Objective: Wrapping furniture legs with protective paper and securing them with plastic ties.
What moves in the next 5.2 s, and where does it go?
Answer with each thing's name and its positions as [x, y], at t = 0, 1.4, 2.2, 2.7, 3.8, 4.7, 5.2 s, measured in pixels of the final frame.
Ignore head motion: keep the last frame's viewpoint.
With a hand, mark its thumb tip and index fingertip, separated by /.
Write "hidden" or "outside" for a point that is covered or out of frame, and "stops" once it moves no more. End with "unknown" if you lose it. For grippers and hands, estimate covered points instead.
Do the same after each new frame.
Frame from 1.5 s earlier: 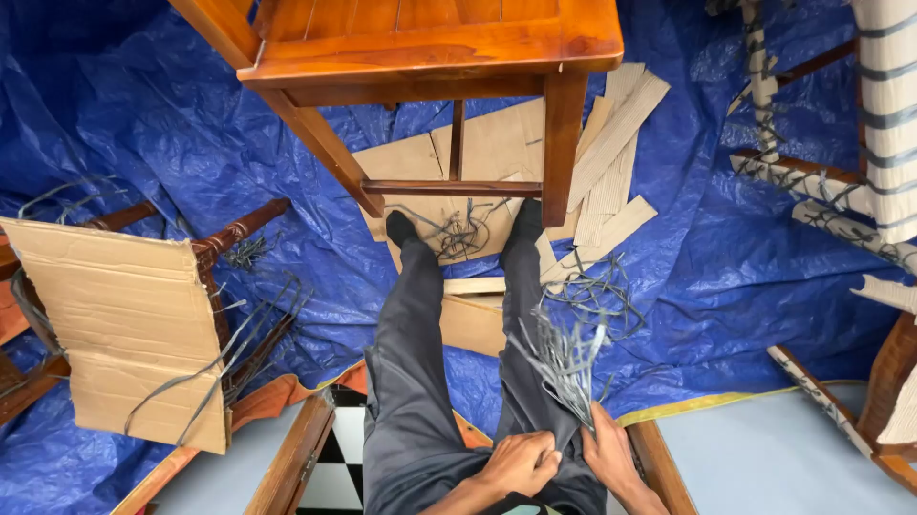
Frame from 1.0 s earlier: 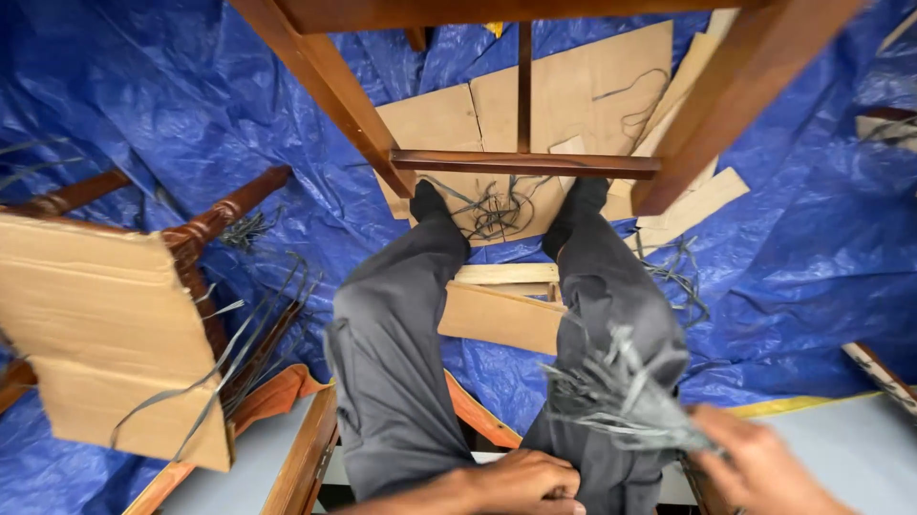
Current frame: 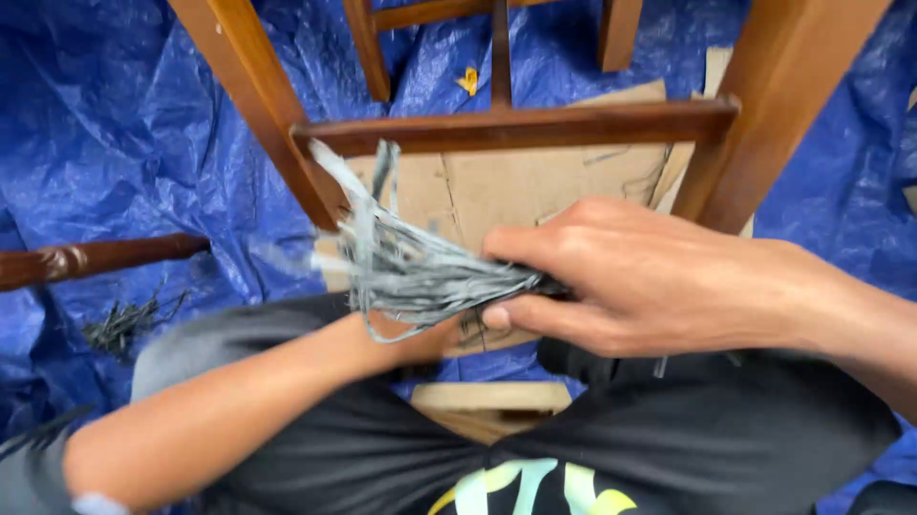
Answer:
large bundle of gray plastic ties: [451, 279] [576, 170] [650, 207] hidden outside stops
small tangle of dark plastic ties: hidden [495, 235] [602, 293] hidden hidden hidden hidden
left hand: [493, 319]/[500, 299] [501, 241]/[496, 242] [614, 236]/[617, 221] outside outside/[887, 276] [888, 186]/outside [760, 125]/[821, 47]
right hand: [488, 327]/[497, 288] [572, 198]/[599, 181] [637, 236]/[639, 190] unknown

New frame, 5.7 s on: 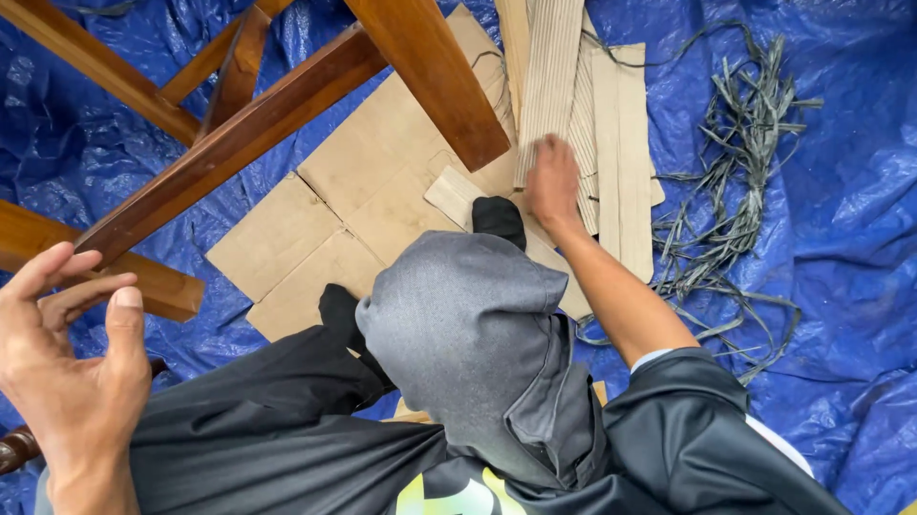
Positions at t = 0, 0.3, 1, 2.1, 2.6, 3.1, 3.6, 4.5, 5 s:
long corrugated brown paper strip: [552, 72] [547, 73] [551, 40] outside [214, 299] [225, 249] [226, 251] [238, 243] [233, 247]
left hand: [128, 292]/[65, 260] [139, 299]/[76, 267] [143, 305]/[85, 273] [70, 366]/outside [78, 372]/[14, 367] [178, 314]/[157, 291] [182, 317]/[155, 286] [208, 306]/[175, 286] [212, 294]/[169, 271]
right hand: [526, 172]/[536, 145] [528, 171]/[530, 154] [535, 155]/[542, 146] [640, 98]/[648, 98] [233, 247]/[227, 245] [208, 222]/[210, 213] [241, 280]/[190, 232] [239, 264]/[225, 218] [224, 258]/[230, 228]

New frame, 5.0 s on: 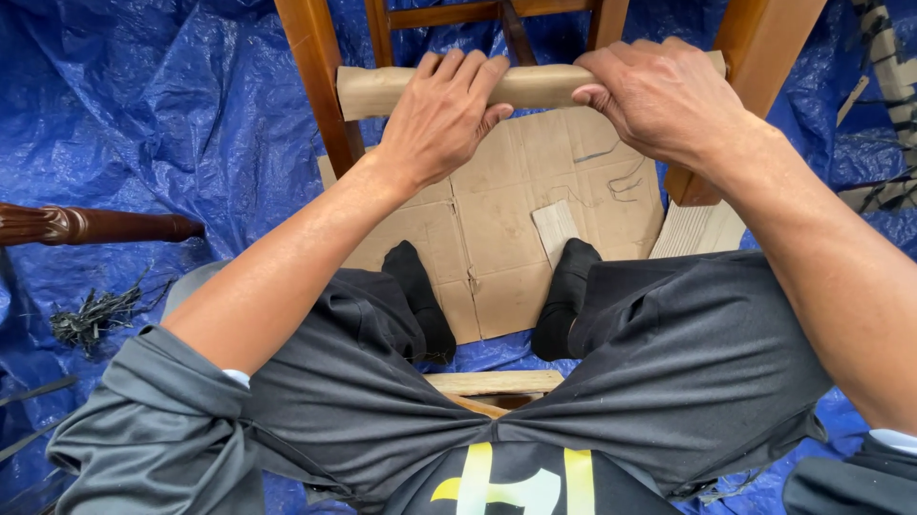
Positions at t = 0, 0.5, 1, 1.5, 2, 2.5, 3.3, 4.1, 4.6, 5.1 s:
large bundle of gray plastic ties: [817, 305] [817, 305] [817, 305] [792, 325] [634, 164] stops
long corrugated brown paper strip: [533, 86] [566, 86] [601, 62] [601, 51] [594, 39] [603, 31] [581, 57] [560, 94] hidden hidden
small bunch of gray plastic ties: hidden hidden hidden hidden [810, 339] [810, 339] [857, 336] [493, 233] [487, 224] [487, 224]
left hand: [515, 109]/[500, 57] [536, 106]/[526, 65] [552, 94]/[553, 52] [550, 86]/[550, 48] [552, 76]/[548, 40] [558, 69]/[556, 34] [541, 87]/[541, 48] [553, 109]/[533, 87] unknown

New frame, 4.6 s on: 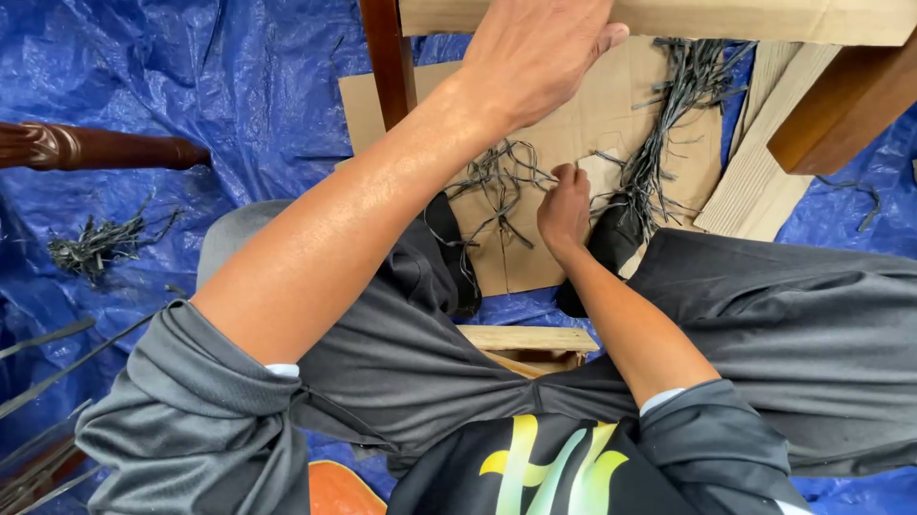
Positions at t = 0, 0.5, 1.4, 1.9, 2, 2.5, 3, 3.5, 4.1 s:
long corrugated brown paper strip: hidden hidden [666, 12] [675, 0] outside outside outside outside [675, 35]
single gray plastic tie: hidden [519, 159] [586, 119] [599, 101] [600, 98] [594, 78] [601, 57] [613, 17] [627, 10]
right hand: [552, 190]/[554, 176] [531, 161]/[530, 167] [619, 53]/[605, 33] [610, 44]/[597, 42] [611, 41]/[597, 39] [606, 29]/[591, 35] [602, 34]/[582, 40] [615, 76]/[594, 95] outside

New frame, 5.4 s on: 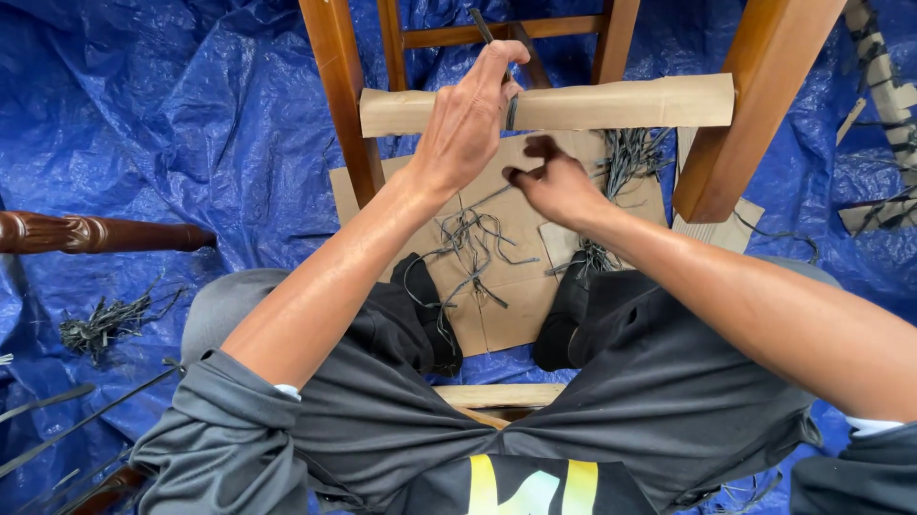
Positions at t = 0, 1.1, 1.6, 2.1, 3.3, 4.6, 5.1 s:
long corrugated brown paper strip: [547, 107] [523, 126] stops
left hand: [508, 81]/[518, 56] [507, 119]/[516, 96] [492, 105]/[487, 99] [482, 95]/[471, 84] [472, 112]/[478, 89] [487, 105]/[477, 106] [489, 120]/[468, 116]
right hand: [512, 174]/[518, 164] [515, 123]/[534, 126] [542, 38]/[512, 60] [485, 99]/[490, 90] [502, 101]/[499, 96] [492, 101]/[498, 100] [491, 102]/[499, 109]

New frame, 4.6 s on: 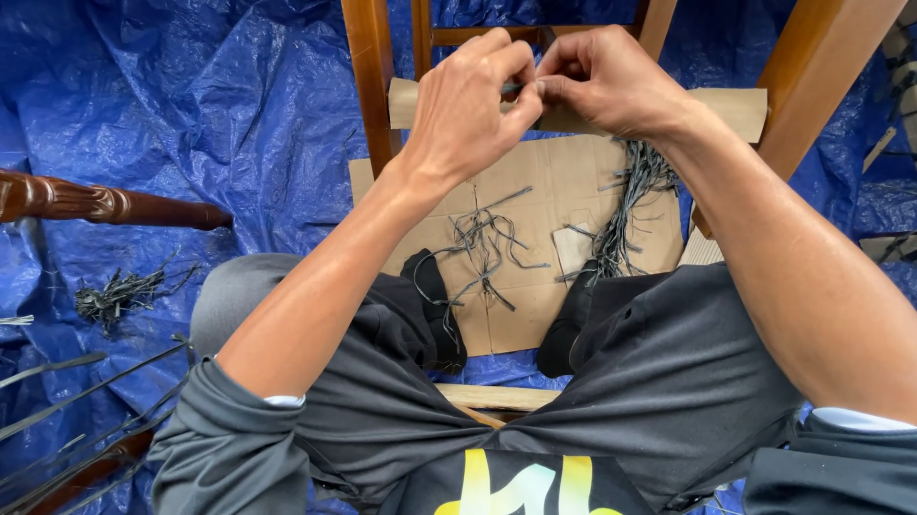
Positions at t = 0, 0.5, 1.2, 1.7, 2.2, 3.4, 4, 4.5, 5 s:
single gray plastic tie: [533, 90] [533, 94] [538, 106] [535, 108] [540, 99] [536, 121] [537, 94] [537, 94] hidden
single gray plastic tie: hidden hidden hidden hidden hidden hidden [457, 247] [493, 238] [539, 106]
left hand: [530, 89]/[520, 89] [529, 104]/[508, 98] [536, 100]/[532, 70] [530, 102]/[515, 68] [530, 87]/[534, 80] [517, 143]/[515, 129] [450, 268]/[440, 251] [479, 236]/[490, 239] [516, 117]/[520, 105]
right hand: [533, 86]/[539, 86] [533, 87]/[539, 94] [541, 90]/[541, 94] [545, 101]/[542, 88] [542, 94]/[556, 78] [562, 72]/[571, 75] unknown

